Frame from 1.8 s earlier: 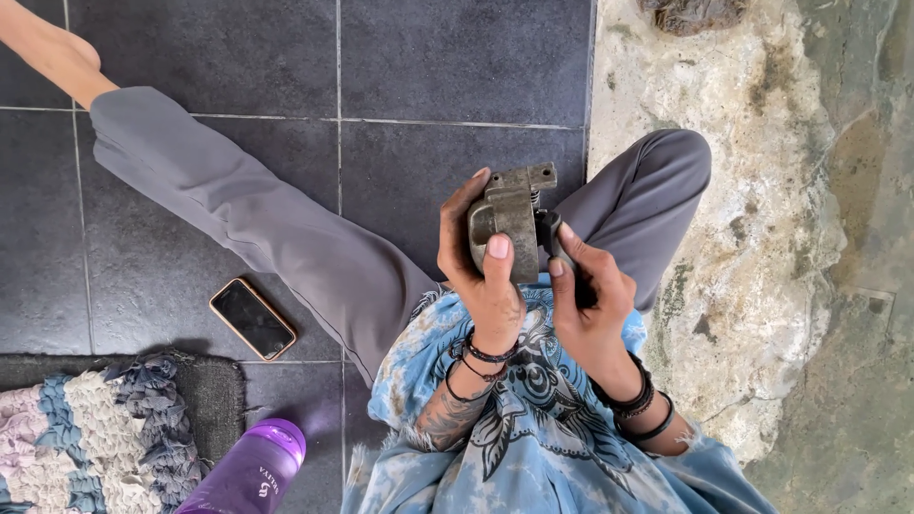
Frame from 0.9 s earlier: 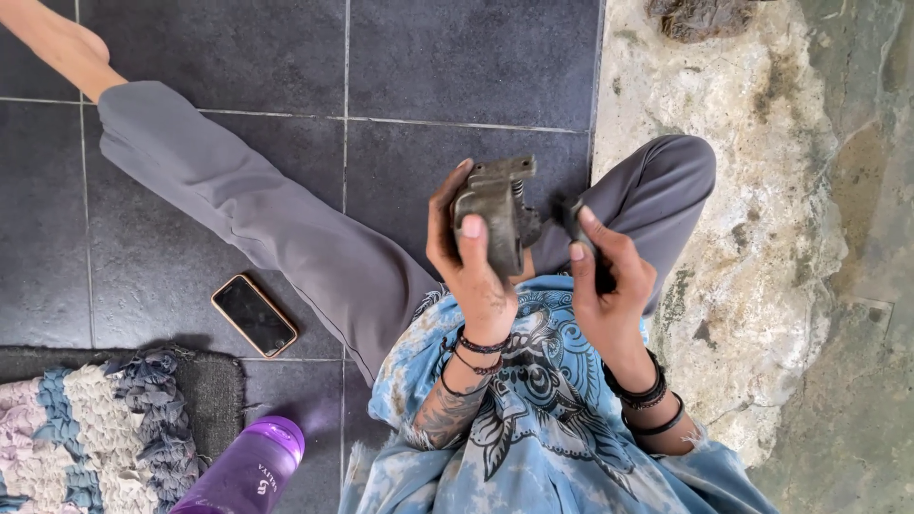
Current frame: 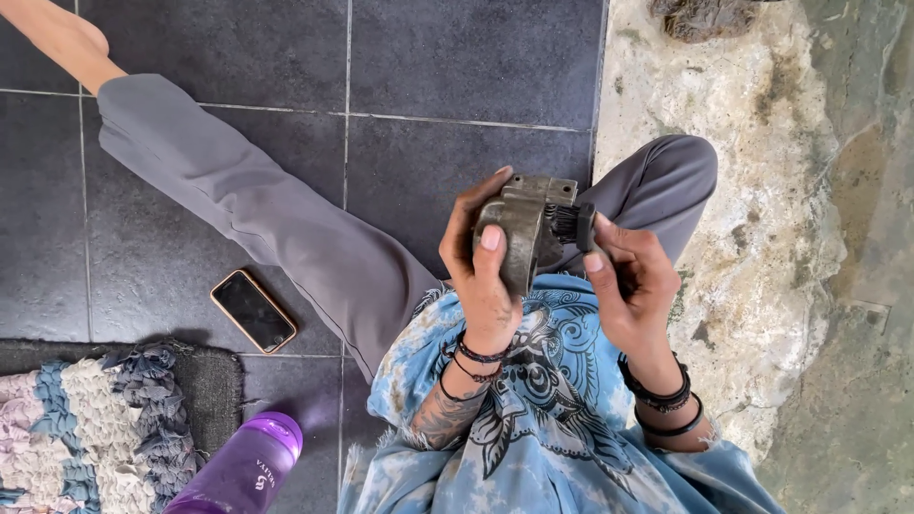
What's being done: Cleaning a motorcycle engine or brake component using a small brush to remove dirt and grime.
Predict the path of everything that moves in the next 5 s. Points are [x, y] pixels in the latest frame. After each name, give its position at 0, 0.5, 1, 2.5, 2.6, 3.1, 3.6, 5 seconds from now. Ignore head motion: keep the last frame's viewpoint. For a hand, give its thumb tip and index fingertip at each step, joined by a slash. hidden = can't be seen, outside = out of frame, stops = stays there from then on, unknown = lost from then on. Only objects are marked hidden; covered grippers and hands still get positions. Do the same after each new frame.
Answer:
gray metal engine part with spring: [518, 228] [509, 229] [502, 225] [484, 220] [489, 220] [491, 221] [484, 211] [484, 229]
small black brush: [583, 230] [574, 242] [569, 248] [547, 276] [552, 273] [555, 263] [557, 260] [546, 286]
left hand: [490, 225]/[498, 174] [484, 219]/[497, 169] [479, 211]/[491, 162] [435, 204]/[452, 157] [431, 202]/[448, 159] [437, 204]/[458, 158] [421, 202]/[444, 163] [429, 205]/[494, 161]
right hand: [592, 255]/[595, 224] [585, 261]/[583, 235] [578, 268]/[575, 242] [559, 293]/[556, 268] [563, 290]/[562, 266] [569, 283]/[570, 257] [564, 282]/[567, 256] [566, 291]/[547, 272]

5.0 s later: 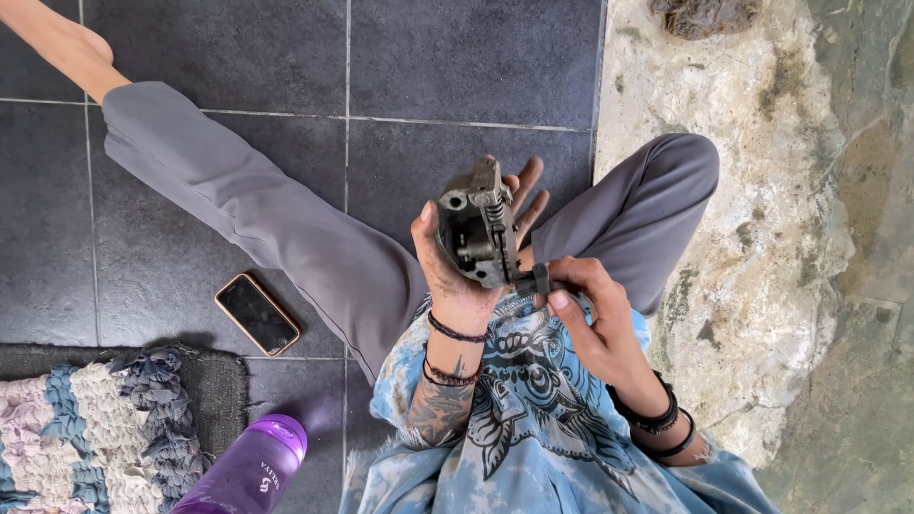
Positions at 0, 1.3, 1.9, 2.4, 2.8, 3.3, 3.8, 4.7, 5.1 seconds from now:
gray metal engine part with spring: [477, 227] [508, 244] [504, 245] [499, 235] [507, 243] [483, 230] [501, 157] [574, 109] [578, 132]
small black brush: [541, 284] [568, 261] [588, 237] [611, 235] [588, 250] [532, 283] [578, 272] [621, 249] [606, 251]
left hand: [421, 204]/[486, 159] [457, 222]/[510, 184] [450, 205]/[509, 175] [444, 200]/[502, 167] [455, 206]/[504, 171] [447, 203]/[489, 168] [475, 122]/[526, 98] [549, 73]/[588, 68] [562, 104]/[590, 93]
right hand: [561, 288]/[542, 270] [544, 309]/[570, 251] [584, 261]/[586, 228] [628, 240]/[610, 222] [602, 266]/[606, 224] [540, 306]/[543, 267] [589, 293]/[591, 249] [615, 268]/[634, 226] [604, 272]/[616, 231]

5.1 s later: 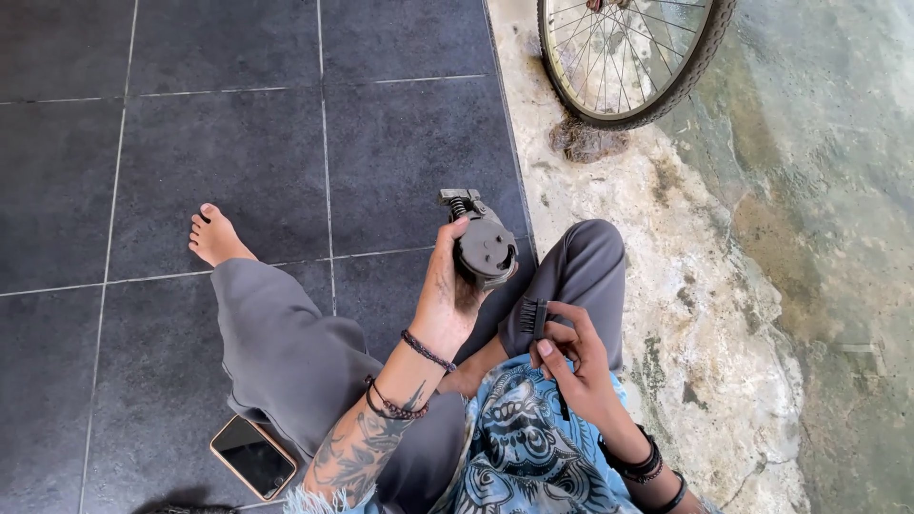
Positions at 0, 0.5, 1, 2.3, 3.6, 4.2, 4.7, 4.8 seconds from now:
gray metal engine part with spring: [481, 241] [482, 238] [499, 261] [505, 272] [506, 279] [495, 269] [489, 260] [491, 260]
small black brush: [540, 326] [538, 324] [564, 297] [521, 324] [541, 286] [536, 290] [527, 298] [529, 297]
left hand: [459, 224]/[485, 219] [462, 217]/[487, 202] [510, 225]/[489, 205] [501, 232]/[525, 239] [507, 248]/[536, 237] [499, 225]/[512, 218] [492, 218]/[498, 216] [491, 221]/[496, 216]
right hand: [543, 342]/[542, 309] [542, 341]/[542, 308] [581, 297]/[565, 268] [527, 316]/[539, 312] [554, 291]/[558, 291] [545, 303]/[550, 291] [538, 321]/[536, 300] [538, 320]/[534, 301]

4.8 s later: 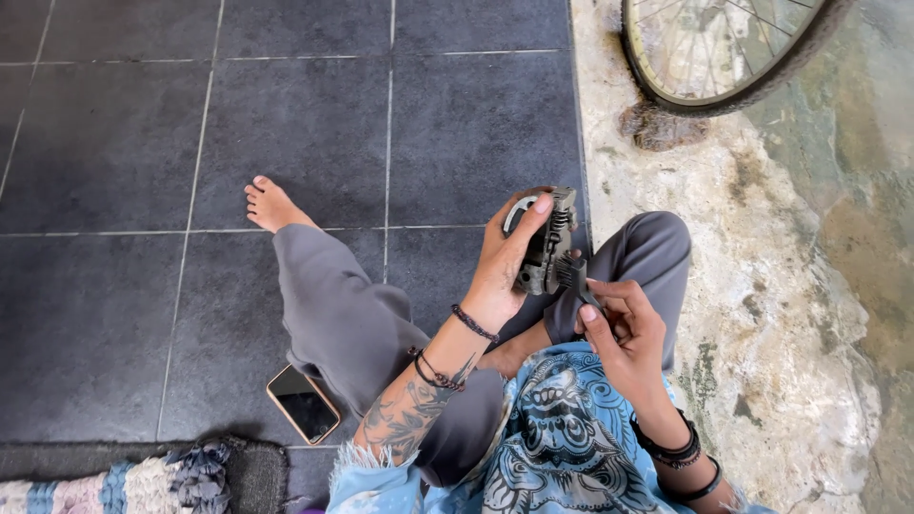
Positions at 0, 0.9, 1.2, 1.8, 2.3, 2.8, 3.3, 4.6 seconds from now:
gray metal engine part with spring: [544, 240] [504, 211] [529, 224] [541, 214] [524, 223] [524, 229] [511, 220] [516, 221]
small black brush: [580, 283] [561, 289] [579, 288] [576, 272] [550, 283] [542, 285] [537, 280] [539, 262]
left hand: [548, 198]/[553, 196] [478, 183]/[503, 180] [519, 193]/[527, 175] [578, 226]/[540, 169] [503, 180]/[532, 167] [513, 186]/[528, 177] [494, 180]/[514, 170] [498, 181]/[515, 175]
right hand: [587, 307]/[585, 287] [579, 324]/[575, 286] [605, 325]/[601, 287] [585, 294]/[579, 259] [565, 316]/[557, 286] [562, 316]/[550, 288] [557, 312]/[546, 285] [560, 296]/[547, 270]

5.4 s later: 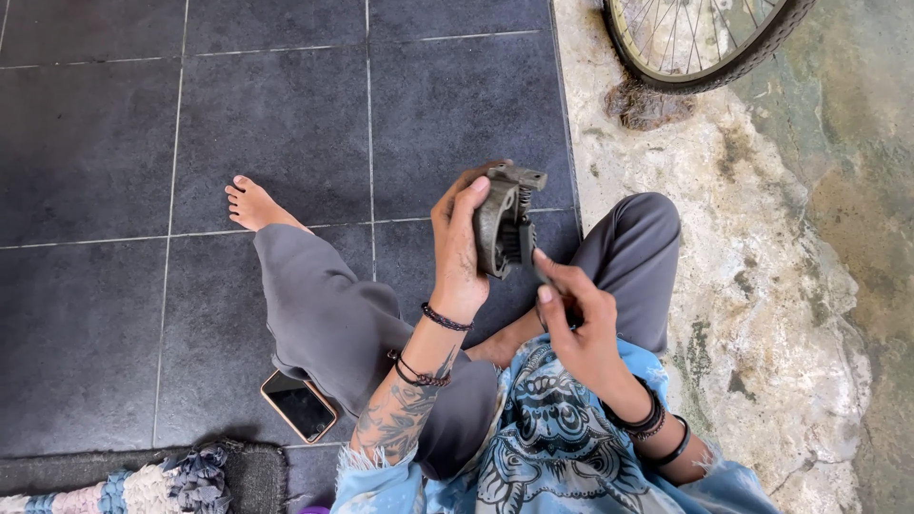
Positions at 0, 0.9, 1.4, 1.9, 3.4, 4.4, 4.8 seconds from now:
gray metal engine part with spring: [504, 218] [502, 219] [498, 213] [497, 214] [512, 217] [486, 208] [487, 207]
small black brush: [527, 253] [531, 260] [526, 270] [524, 281] [533, 278] [526, 264] [519, 281]
left hand: [488, 176]/[502, 166] [485, 169]/[496, 176] [479, 169]/[490, 176] [477, 168]/[485, 173] [501, 177]/[507, 168] [490, 181]/[472, 163] [477, 179]/[464, 162]
right hand: [549, 289]/[535, 259] [549, 295]/[538, 268] [545, 301]/[535, 274] [544, 306]/[533, 280] [559, 295]/[540, 277] [542, 294]/[534, 267] [535, 303]/[527, 276]

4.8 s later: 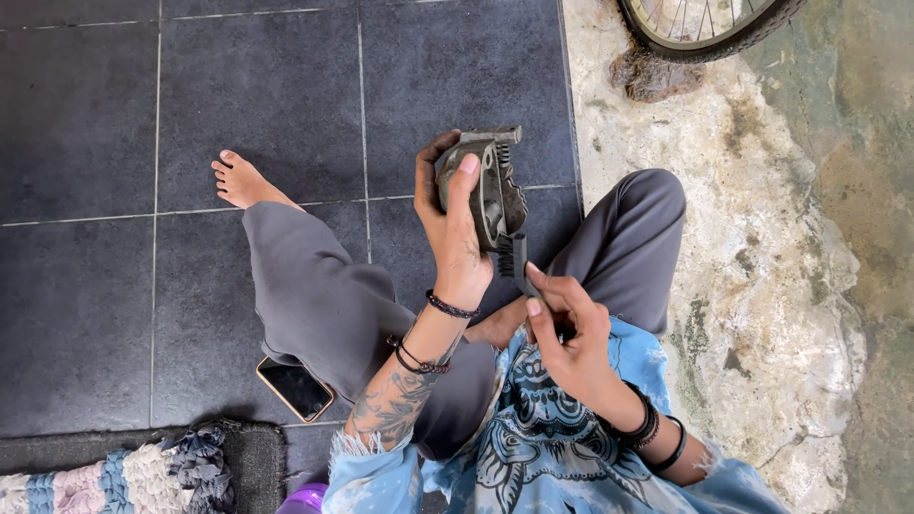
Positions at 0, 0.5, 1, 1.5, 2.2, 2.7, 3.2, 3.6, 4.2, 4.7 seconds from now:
small black brush: [518, 266] [524, 245] [522, 258] [522, 261] [537, 242] [519, 246] [521, 248] [518, 249] [513, 262] [515, 252]
left hand: [476, 157]/[461, 137] [468, 157]/[456, 138] [466, 156]/[454, 136] [463, 152]/[453, 135] [458, 157]/[463, 143] [447, 154]/[452, 141] [448, 156]/[454, 143] [438, 150]/[448, 142] stops
right hand: [535, 289]/[527, 261] [541, 277]/[533, 250] [542, 289]/[529, 260] [545, 290]/[532, 263] [551, 276]/[546, 246] [538, 276]/[532, 251] [539, 277]/[534, 254] [535, 277]/[528, 253] [534, 287]/[526, 261] [539, 281]/[526, 257]

